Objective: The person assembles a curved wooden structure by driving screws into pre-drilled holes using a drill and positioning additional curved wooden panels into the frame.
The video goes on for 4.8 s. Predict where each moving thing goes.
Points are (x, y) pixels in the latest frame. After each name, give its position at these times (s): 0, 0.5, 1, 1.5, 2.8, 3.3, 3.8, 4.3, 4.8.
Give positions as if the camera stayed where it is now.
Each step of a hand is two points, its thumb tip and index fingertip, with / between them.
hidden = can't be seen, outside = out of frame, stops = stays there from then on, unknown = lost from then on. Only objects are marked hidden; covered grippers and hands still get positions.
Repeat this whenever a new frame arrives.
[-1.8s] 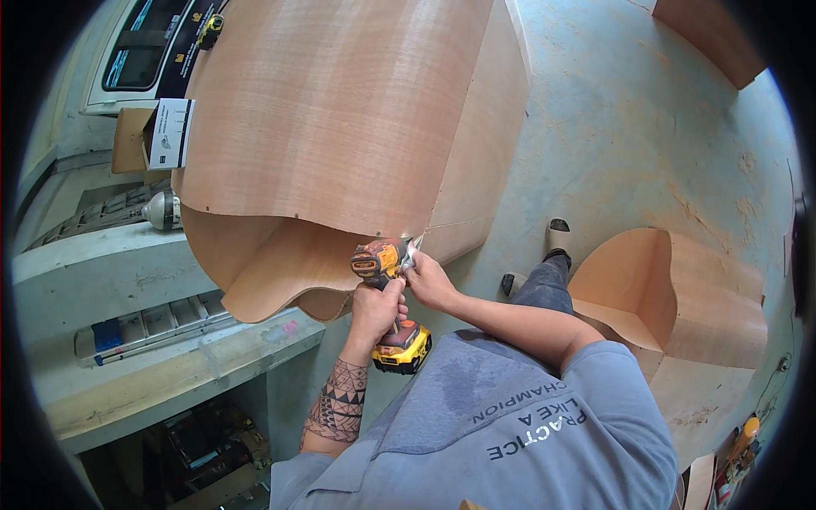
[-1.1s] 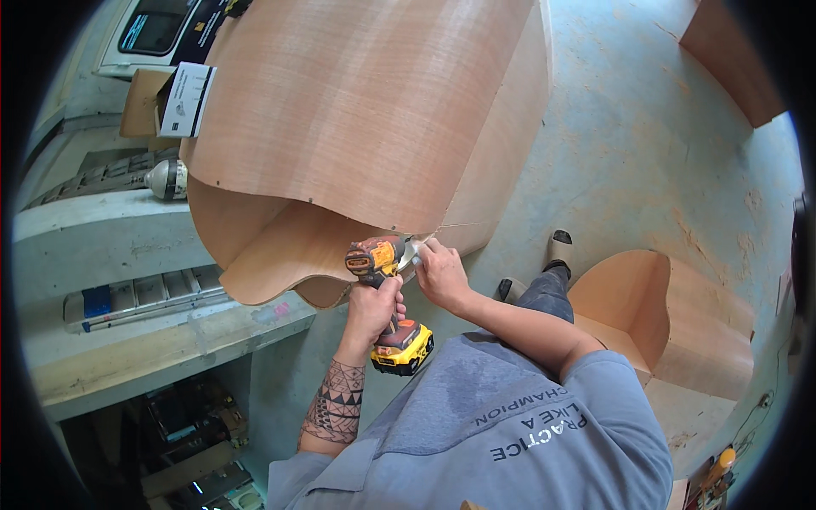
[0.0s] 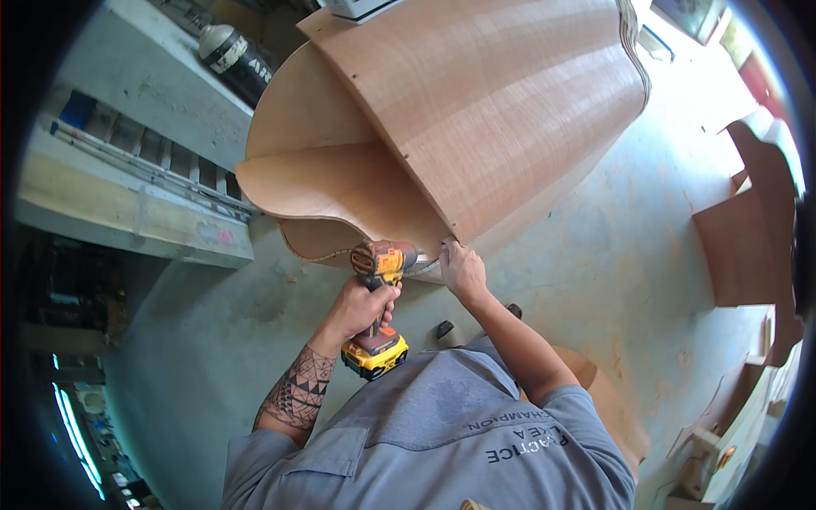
yellow and black cordless drill: (379, 300) (381, 334) (413, 325) (456, 313) (455, 306) (461, 305) stops
small dark screw: hidden hidden (467, 268) (478, 252) (475, 246) stops
left hand: (395, 290)/(399, 291) (393, 334)/(396, 326) (423, 327)/(424, 313) (463, 301)/(463, 300) (461, 304)/(456, 290) (467, 304)/(464, 287) (465, 303)/(464, 288) (461, 297)/(464, 287) (465, 296)/(461, 287)
right hand: (444, 251)/(448, 246) (454, 246)/(457, 251) (467, 268)/(467, 267) (479, 255)/(478, 256) (476, 247)/(476, 247) stops

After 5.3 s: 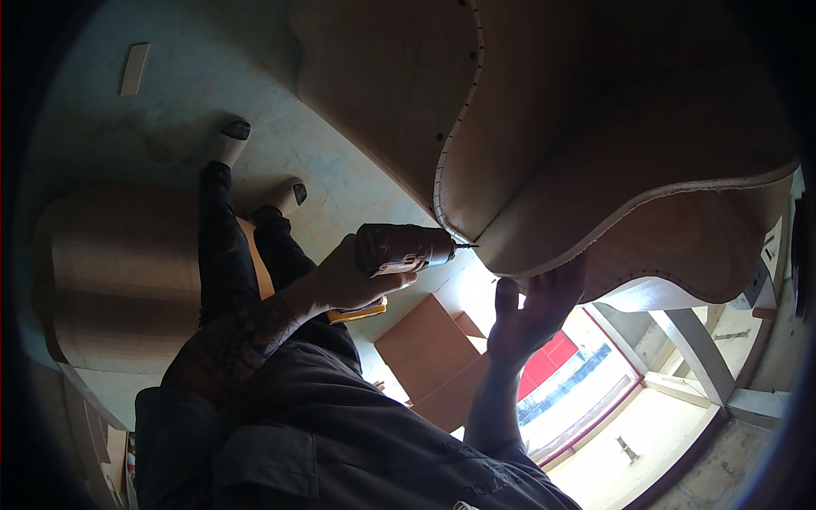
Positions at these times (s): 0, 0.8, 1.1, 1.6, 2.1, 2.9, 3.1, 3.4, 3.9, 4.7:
yellow and black cordless drill: (390, 261) (406, 270) (406, 268) (392, 269) (341, 235) (194, 177) (197, 172) (182, 175) (165, 170) (157, 146)
left hand: (410, 280)/(410, 255) (423, 289)/(424, 268) (422, 287)/(424, 265) (418, 281)/(414, 267) (347, 254)/(360, 224) (219, 196)/(209, 170) (220, 205)/(204, 167) (203, 210)/(187, 165) (175, 208)/(161, 182) (154, 178)/(132, 172)
right hand: (524, 274)/(571, 249) (514, 245)/(519, 239) (518, 241)/(515, 248) (505, 239)/(530, 212) (422, 275)/(472, 255) (443, 201)/(436, 192) (440, 194)/(434, 188) (445, 193)/(437, 188) (569, 400)/(556, 355) outside

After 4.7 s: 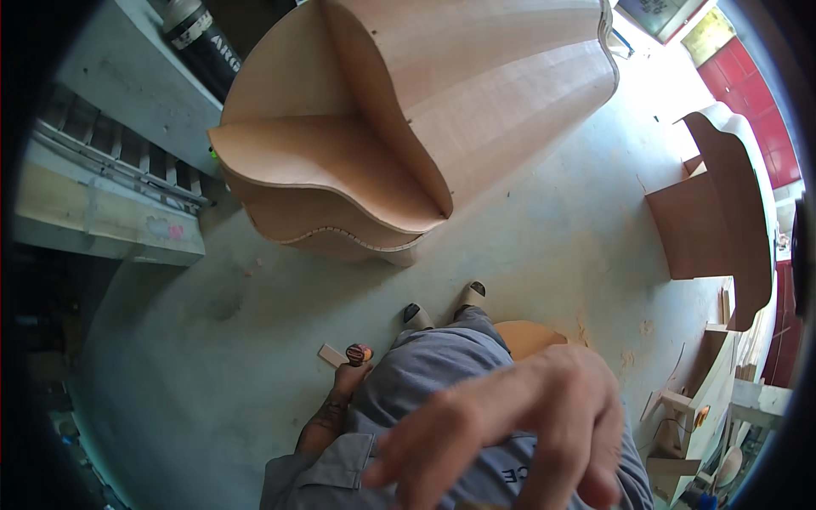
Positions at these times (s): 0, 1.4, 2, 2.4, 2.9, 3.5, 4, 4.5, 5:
left hand: (369, 365)/(360, 374) (369, 367)/(364, 372) (380, 368)/(372, 373) (378, 366)/(373, 374) (381, 367)/(375, 374) (378, 364)/(373, 372) (379, 362)/(373, 369) (383, 365)/(377, 372) (384, 358)/(381, 366)
right hand: outside (449, 307)/(455, 293) (463, 319)/(466, 307) (467, 323)/(469, 311) (476, 320)/(480, 313) (510, 315)/(511, 320) (507, 308)/(508, 311) (506, 310)/(507, 313) (507, 301)/(509, 304)

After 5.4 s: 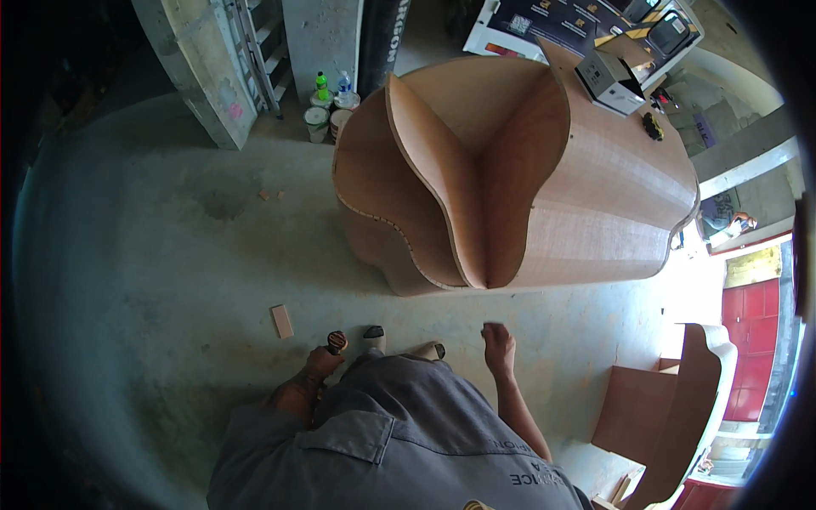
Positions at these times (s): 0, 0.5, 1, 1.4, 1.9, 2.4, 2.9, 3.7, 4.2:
yellow and black cordless drill: (335, 344) (327, 352) (315, 357) (321, 351) (308, 353) (341, 319) (665, 171) (654, 107) hidden
left hand: (343, 359)/(336, 363) (339, 366)/(332, 369) (329, 370)/(321, 373) (336, 365)/(326, 369) (322, 370)/(312, 369) (364, 328)/(360, 327) (675, 172)/(660, 173) (668, 55)/(638, 23) (704, 187)/(707, 144)
right hand: (486, 329)/(487, 326) (455, 278)/(477, 254) (456, 278)/(468, 257) (464, 280)/(471, 271) (467, 284)/(476, 276) (454, 400)/(456, 406) (489, 392)/(483, 392) (513, 415)/(505, 415) (512, 404)/(504, 405)

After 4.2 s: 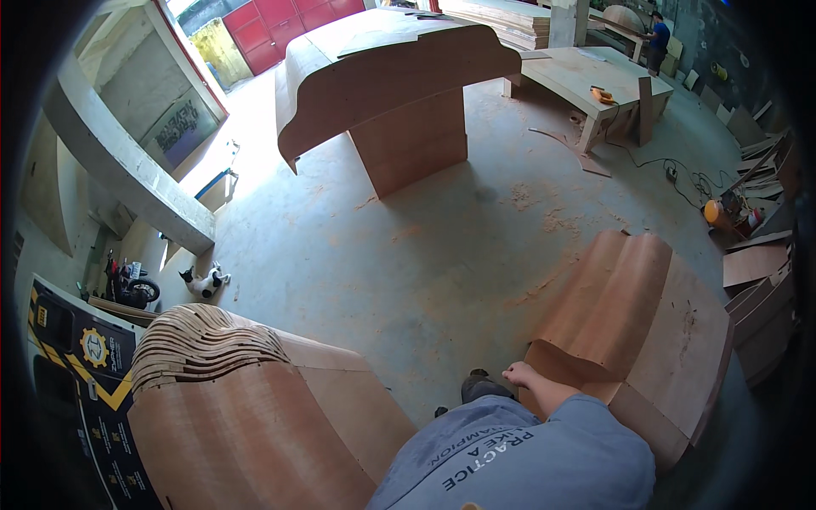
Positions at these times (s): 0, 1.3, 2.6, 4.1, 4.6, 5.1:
wavy-edged plywood panel: (337, 41) (337, 41) (592, 398) outside outside outside
right hand: (502, 374)/(507, 373) (550, 327)/(546, 333) (488, 447)/(490, 460) unknown

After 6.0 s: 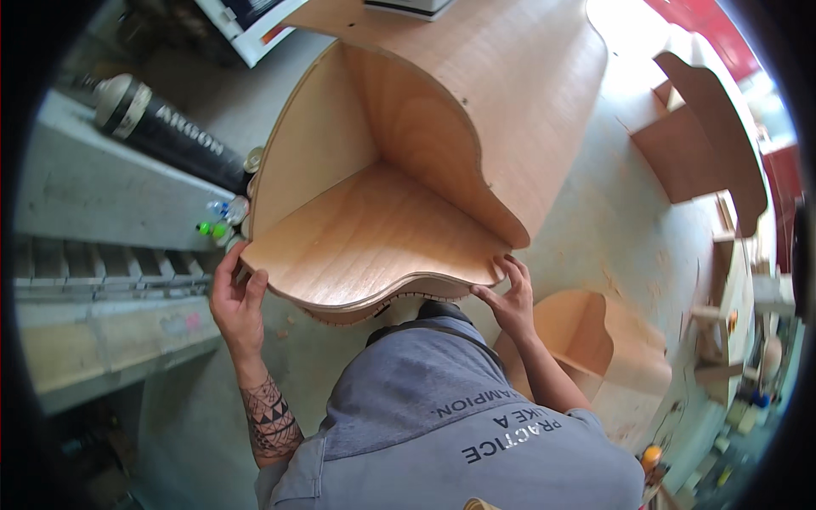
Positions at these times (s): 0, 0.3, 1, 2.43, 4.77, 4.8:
wavy-edged plywood panel: (372, 238) (379, 240) (374, 240) (371, 234) (388, 238) (390, 238)
left hand: (261, 271)/(241, 245) (263, 275)/(243, 240) (263, 270)/(248, 235) (268, 266)/(254, 233) (249, 238)/(238, 206) (251, 251)/(241, 213)
right hand: (474, 290)/(501, 258) (475, 286)/(521, 272) (476, 284)/(509, 264) (482, 282)/(496, 269) (489, 297)/(501, 285) (490, 295)/(506, 282)

